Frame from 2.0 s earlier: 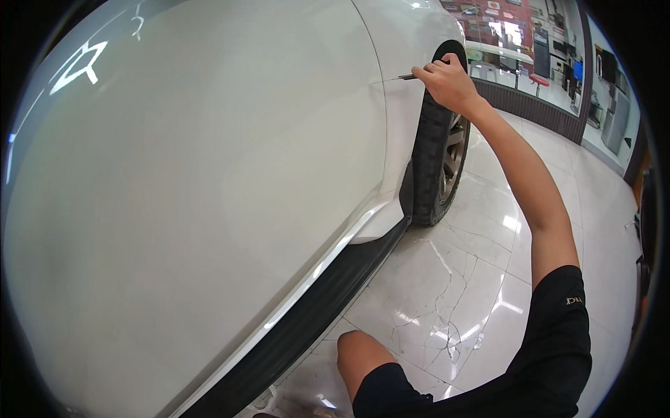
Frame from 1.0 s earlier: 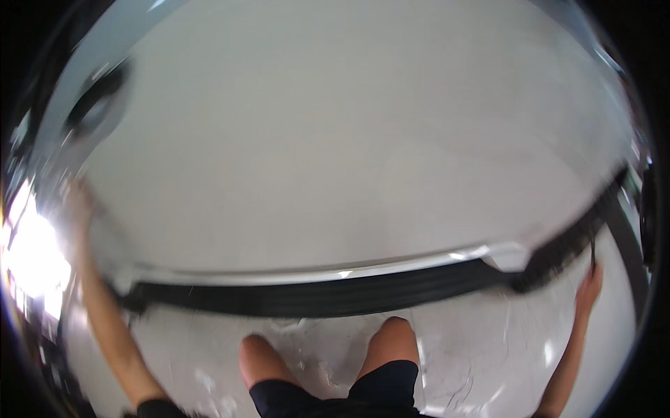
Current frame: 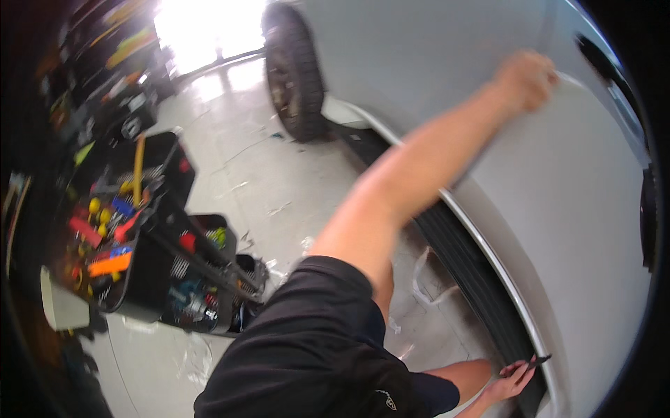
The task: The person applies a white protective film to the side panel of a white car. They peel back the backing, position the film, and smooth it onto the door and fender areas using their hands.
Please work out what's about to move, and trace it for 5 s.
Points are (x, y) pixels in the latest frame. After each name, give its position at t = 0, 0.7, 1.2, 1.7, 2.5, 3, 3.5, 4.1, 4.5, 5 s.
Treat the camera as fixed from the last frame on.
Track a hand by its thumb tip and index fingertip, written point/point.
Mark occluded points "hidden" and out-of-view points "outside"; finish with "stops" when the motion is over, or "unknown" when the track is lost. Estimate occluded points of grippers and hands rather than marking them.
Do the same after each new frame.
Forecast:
slim utility knife: (535, 363) (477, 279) stops
white vinyl film strip: (561, 79) hidden hidden hidden (542, 94) (538, 86) (542, 92) (546, 99) stops
left hand: (538, 85)/(542, 82) (554, 76)/(547, 66) (546, 80)/(528, 75) (547, 84)/(526, 81) (560, 93)/(536, 91) (526, 67)/(508, 66) (552, 97)/(531, 79) (561, 94)/(534, 86) (553, 87)/(521, 75) (552, 91)/(527, 82)
right hand: (521, 366)/(529, 358) (479, 290)/(485, 285) (576, 117)/(575, 94) (561, 86)/(558, 79) (571, 86)/(571, 85) (574, 84)/(574, 88) (571, 83)/(573, 87) (572, 77)/(576, 86) (571, 79)/(570, 81) (559, 99)/(557, 63)

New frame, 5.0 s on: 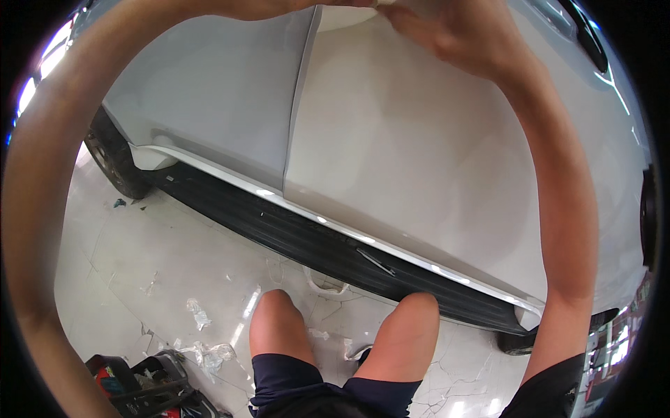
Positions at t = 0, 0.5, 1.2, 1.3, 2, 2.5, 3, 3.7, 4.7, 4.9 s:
white vinyl film strip: (351, 14) (358, 4) (369, 12) (366, 10) (368, 9) (366, 1) outside outside (369, 8) (369, 12)
left hand: outside/(306, 6) (312, 11)/(289, 20) (340, 24)/(324, 21) (338, 21)/(322, 18) (339, 28)/(329, 34) (339, 29)/(319, 41) (330, 52)/(315, 61) (312, 36)/(308, 44) outside outside
right hand: (383, 5)/outside (357, 5)/outside (359, 16)/(364, 4) (364, 17)/(363, 8) outside outside outside outside (337, 315)/(326, 302) (341, 319)/(333, 312)

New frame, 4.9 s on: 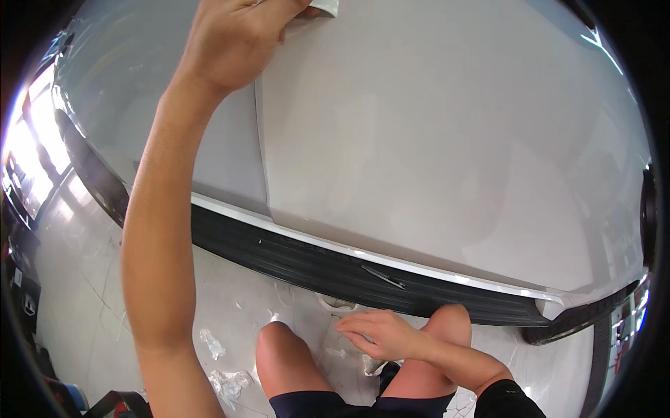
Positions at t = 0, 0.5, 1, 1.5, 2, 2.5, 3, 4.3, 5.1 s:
white vinyl film strip: (322, 7) outside outside (397, 19) (438, 40) (419, 90) (451, 62) (518, 133) (591, 131)
left hand: outside (329, 3)/(314, 20) (347, 54)/(360, 51) (389, 117)/(397, 110) (417, 175)/(424, 164) (421, 159)/(413, 156) (446, 220)/(437, 212) (472, 340)/(487, 323) unknown
right hand: (350, 337)/(341, 330) (415, 5)/(381, 65) (367, 31)/(359, 43) (411, 80)/(416, 90) (459, 94)/(458, 152) (392, 34)/(398, 48) (431, 82)/(429, 97) (509, 173)/(479, 201) (596, 236)/(575, 232)

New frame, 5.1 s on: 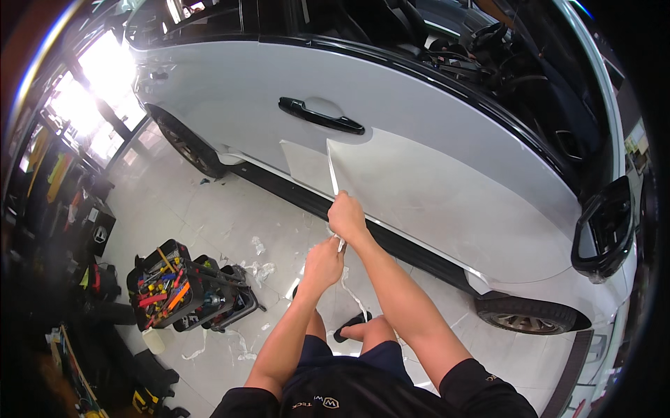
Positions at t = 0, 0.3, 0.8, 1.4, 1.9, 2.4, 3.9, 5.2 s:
white vinyl film strip: (334, 180) (339, 182) (346, 189) (354, 187) (367, 200) (356, 206) (365, 216) (385, 249)
left hand: (341, 247)/(337, 249) (351, 250)/(347, 254) (360, 264)/(354, 266) (336, 234)/(330, 243) (355, 153)/(347, 158) (351, 171)/(346, 171) (362, 192)/(357, 190) (380, 216)/(374, 211)
right hand: (338, 205)/(340, 203) (345, 210)/(347, 208) (352, 221)/(353, 220) (368, 218)/(369, 218) (376, 225)/(376, 224) (371, 236)/(372, 231) (391, 277)/(390, 270) (409, 306)/(409, 298)

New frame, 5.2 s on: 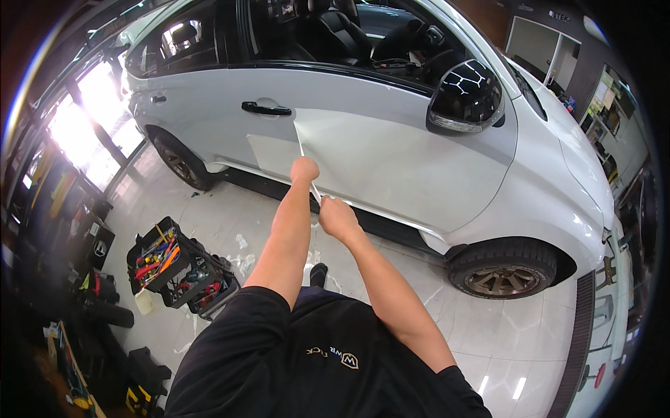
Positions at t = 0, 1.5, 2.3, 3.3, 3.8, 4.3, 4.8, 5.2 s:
white vinyl film strip: (311, 183) (290, 162) (304, 145) (307, 149) stops
left hand: (311, 168)/(309, 168) (290, 179)/(287, 179) (298, 184)/(296, 186) (299, 189)/(299, 187) (302, 192)/(301, 190) (304, 193)/(303, 191) (304, 199)/(302, 195) (306, 201)/(304, 198)
right hand: (326, 212)/(328, 209) (301, 198)/(309, 199) (303, 151)/(305, 154) (308, 155)/(311, 156) (311, 156)/(313, 157) (315, 159)/(317, 160) stops

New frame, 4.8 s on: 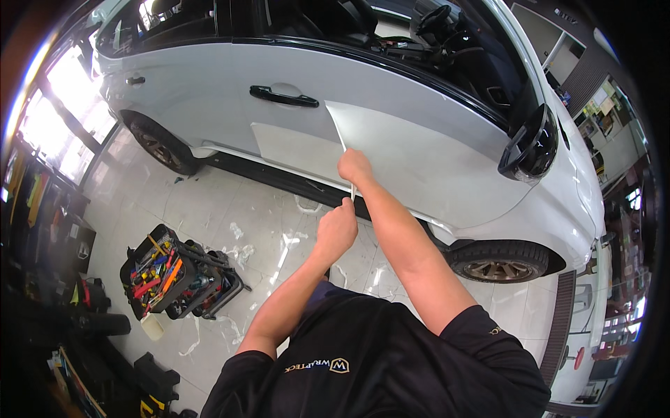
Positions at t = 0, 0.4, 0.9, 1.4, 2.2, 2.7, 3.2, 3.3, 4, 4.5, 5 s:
left hand: (347, 218)/(345, 213) (350, 221)/(348, 217) (356, 220)/(352, 217) (329, 124)/(326, 143) (339, 115)/(333, 129) (337, 119)/(330, 125) (336, 120)/(329, 128) (337, 121)/(329, 128) (340, 126)/(334, 131) (342, 129)/(335, 135) (341, 131)/(334, 138)
right hand: (345, 163)/(346, 163) (348, 167)/(348, 167) (351, 168)/(351, 168) (350, 168)/(352, 169) (352, 167)/(354, 167) (352, 164)/(352, 165) (354, 165)/(353, 166) (355, 166)/(353, 166) (358, 171)/(356, 171) (359, 175)/(359, 174) (361, 177)/(359, 176)

